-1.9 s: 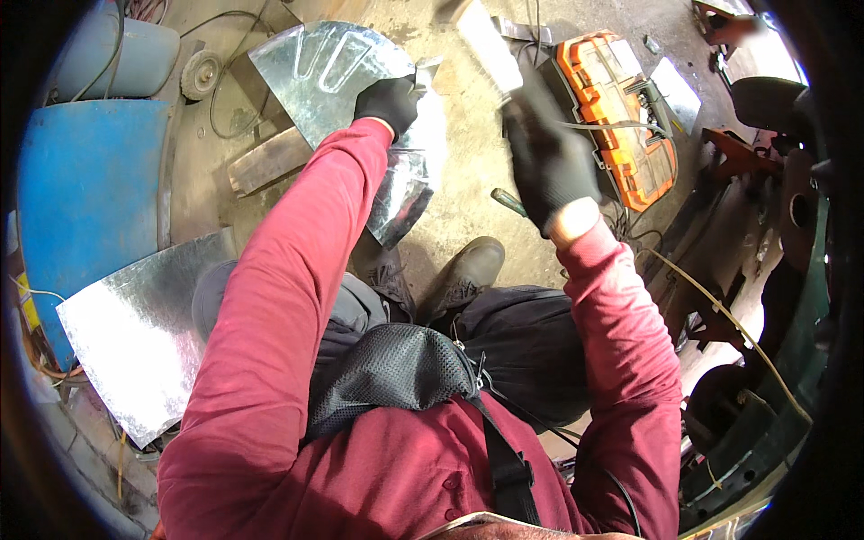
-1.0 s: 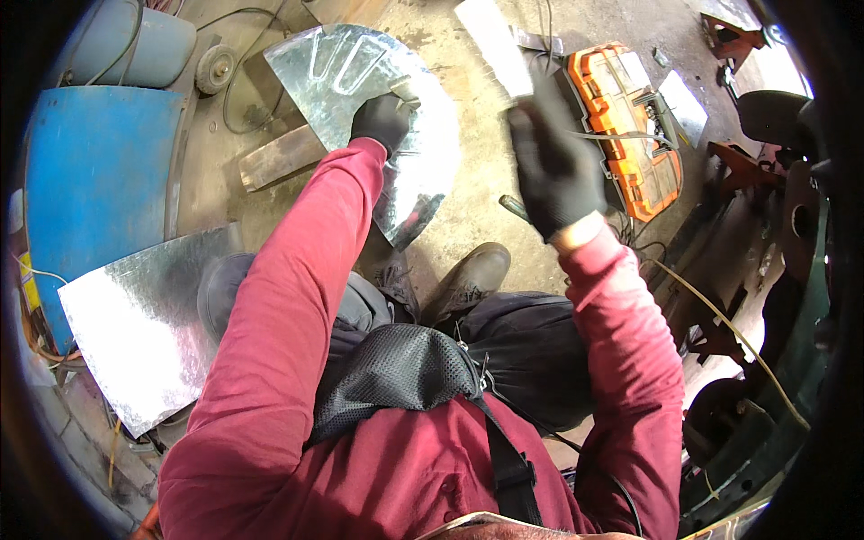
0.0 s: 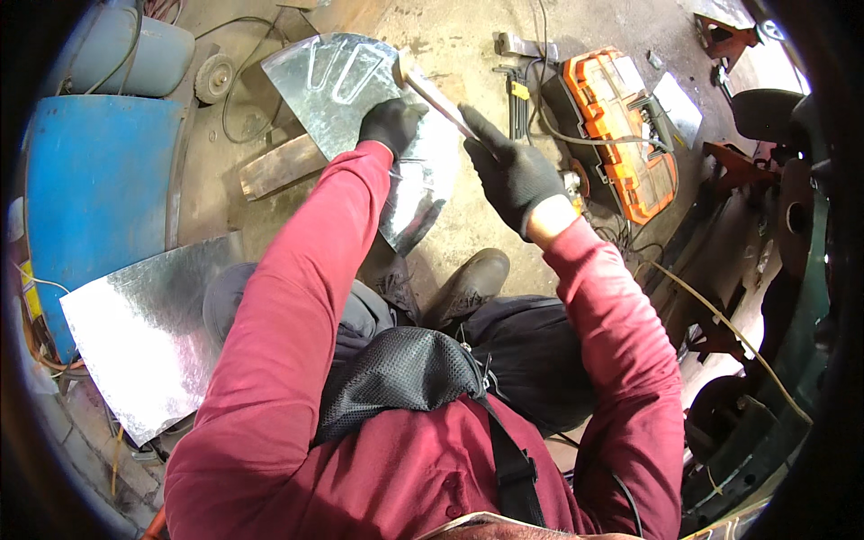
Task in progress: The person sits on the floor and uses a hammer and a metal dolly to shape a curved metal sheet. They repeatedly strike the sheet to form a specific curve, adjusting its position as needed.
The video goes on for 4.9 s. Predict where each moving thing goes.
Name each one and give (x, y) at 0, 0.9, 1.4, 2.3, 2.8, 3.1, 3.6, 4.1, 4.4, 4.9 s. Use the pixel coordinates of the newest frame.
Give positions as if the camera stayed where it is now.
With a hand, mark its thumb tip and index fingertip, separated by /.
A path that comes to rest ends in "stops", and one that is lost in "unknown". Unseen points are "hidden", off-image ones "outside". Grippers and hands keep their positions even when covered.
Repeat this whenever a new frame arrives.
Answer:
metal-handled hammer: (435, 100) (518, 194) (518, 194) (518, 194) (518, 194) (518, 194) (518, 194) (518, 194) (518, 194) (513, 190)
flat metal bar dolly: (413, 103) (248, 130) (242, 129) (220, 216) (271, 241) (269, 222) (235, 227) (196, 258) (200, 231) (279, 178)
semicircular embossed metal sheet: (381, 119) (376, 137) (365, 159) (359, 166) (333, 170) (342, 161) (317, 178) (268, 200) (273, 197) (350, 168)
long wooden block: (286, 165) (286, 165) (286, 165) (286, 165) (286, 165) (286, 165) (286, 165) (344, 141) (365, 132) (424, 106)
left hand: (422, 110)/(416, 113) (271, 146)/(282, 137) (250, 148)/(256, 145) (227, 234)/(230, 231) (281, 250)/(298, 244) (274, 233)/(290, 226) (238, 232)/(252, 225) (200, 241)/(210, 232) (206, 218)/(213, 207) (292, 168)/(299, 169)
right hand: (480, 151)/(477, 112) (440, 181)/(454, 177) (408, 221)/(418, 227) (402, 208)/(399, 210) (308, 247)/(303, 243) (372, 228)/(378, 212) (376, 255)/(370, 245) (418, 132)/(389, 94) (455, 118)/(428, 82) (461, 172)/(482, 153)

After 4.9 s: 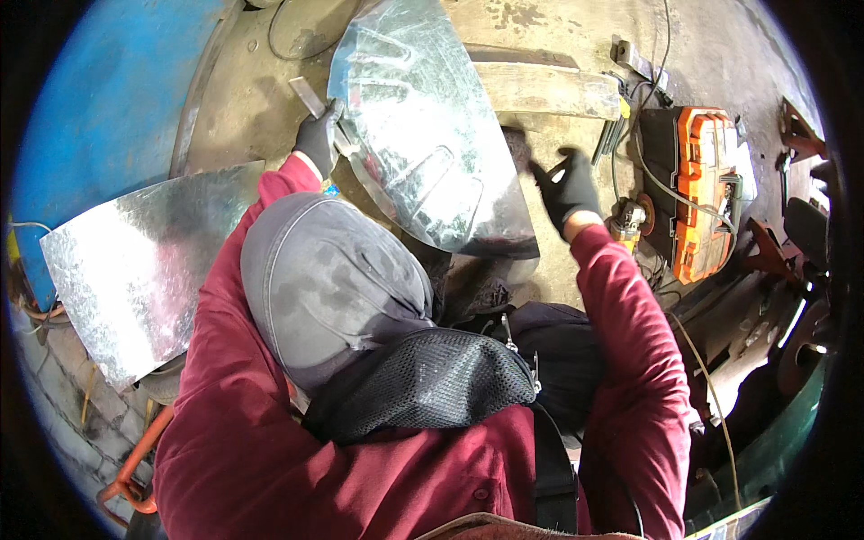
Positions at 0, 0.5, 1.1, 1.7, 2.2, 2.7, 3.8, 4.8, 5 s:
metal-handled hammer: (580, 200) (575, 192) (582, 205) (569, 191) (649, 224) (750, 458) (587, 521) (186, 433) (193, 423)
flat metal bar dolly: (319, 111) (320, 103) (323, 102) (320, 103) (320, 75) (356, 82) (204, 133) (192, 229) (179, 242)
semicircular embossed metal sheet: (425, 132) (430, 136) (441, 133) (431, 136) (419, 89) (445, 80) (356, 150) stops
left hand: (338, 103)/(345, 105) (343, 102)/(347, 108) (342, 103)/(346, 112) (342, 108)/(348, 119) (356, 81)/(358, 96) (378, 89)/(383, 101) (215, 143)/(226, 129) (221, 259)/(275, 242) (206, 270)/(246, 246)
right hand: (538, 166)/(564, 152) (562, 221)/(582, 213) (587, 242)/(594, 237) (570, 208)/(588, 198) (664, 250)/(666, 247) (736, 469)/(742, 456) (608, 392)/(615, 342) (324, 389)/(300, 325) (309, 399)/(286, 334)

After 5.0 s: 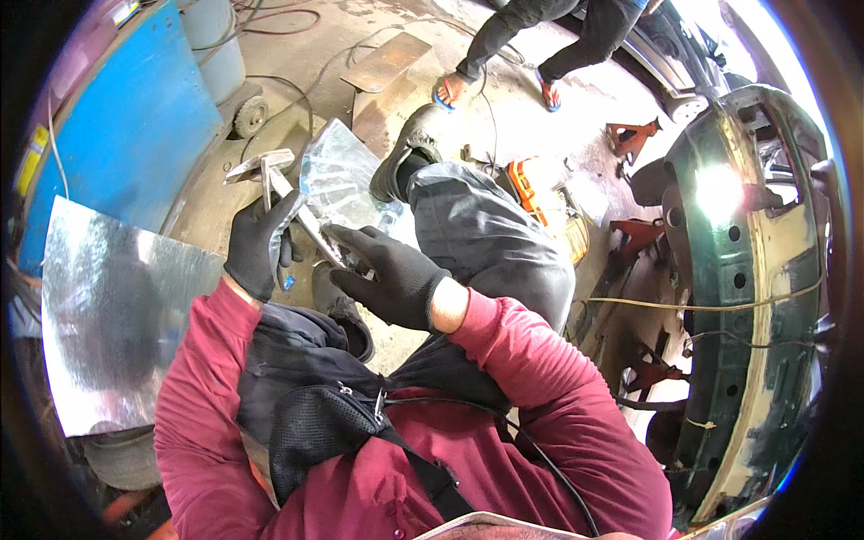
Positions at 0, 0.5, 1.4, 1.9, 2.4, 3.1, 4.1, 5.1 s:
metal-handled hammer: (300, 212) (277, 263) (307, 230) (306, 237) (307, 237) (308, 237) (304, 251) (306, 253)
flat metal bar dolly: (266, 192) (229, 223) (267, 210) (266, 215) (267, 215) (269, 215) (266, 224) (267, 222)
green lighter: hidden hidden hidden hidden hidden outside (509, 99) (516, 103)
left hand: (288, 199)/(298, 210) (256, 226)/(261, 237) (287, 208)/(287, 218) (290, 217)/(286, 222) (288, 213)/(288, 225) (291, 214)/(289, 227) (286, 225)/(285, 230) (285, 226)/(285, 233)
right hand: (340, 276)/(333, 226) (378, 248)/(373, 210) (387, 189)/(387, 174) outside outside outside (519, 73)/(494, 78) (524, 84)/(507, 85)

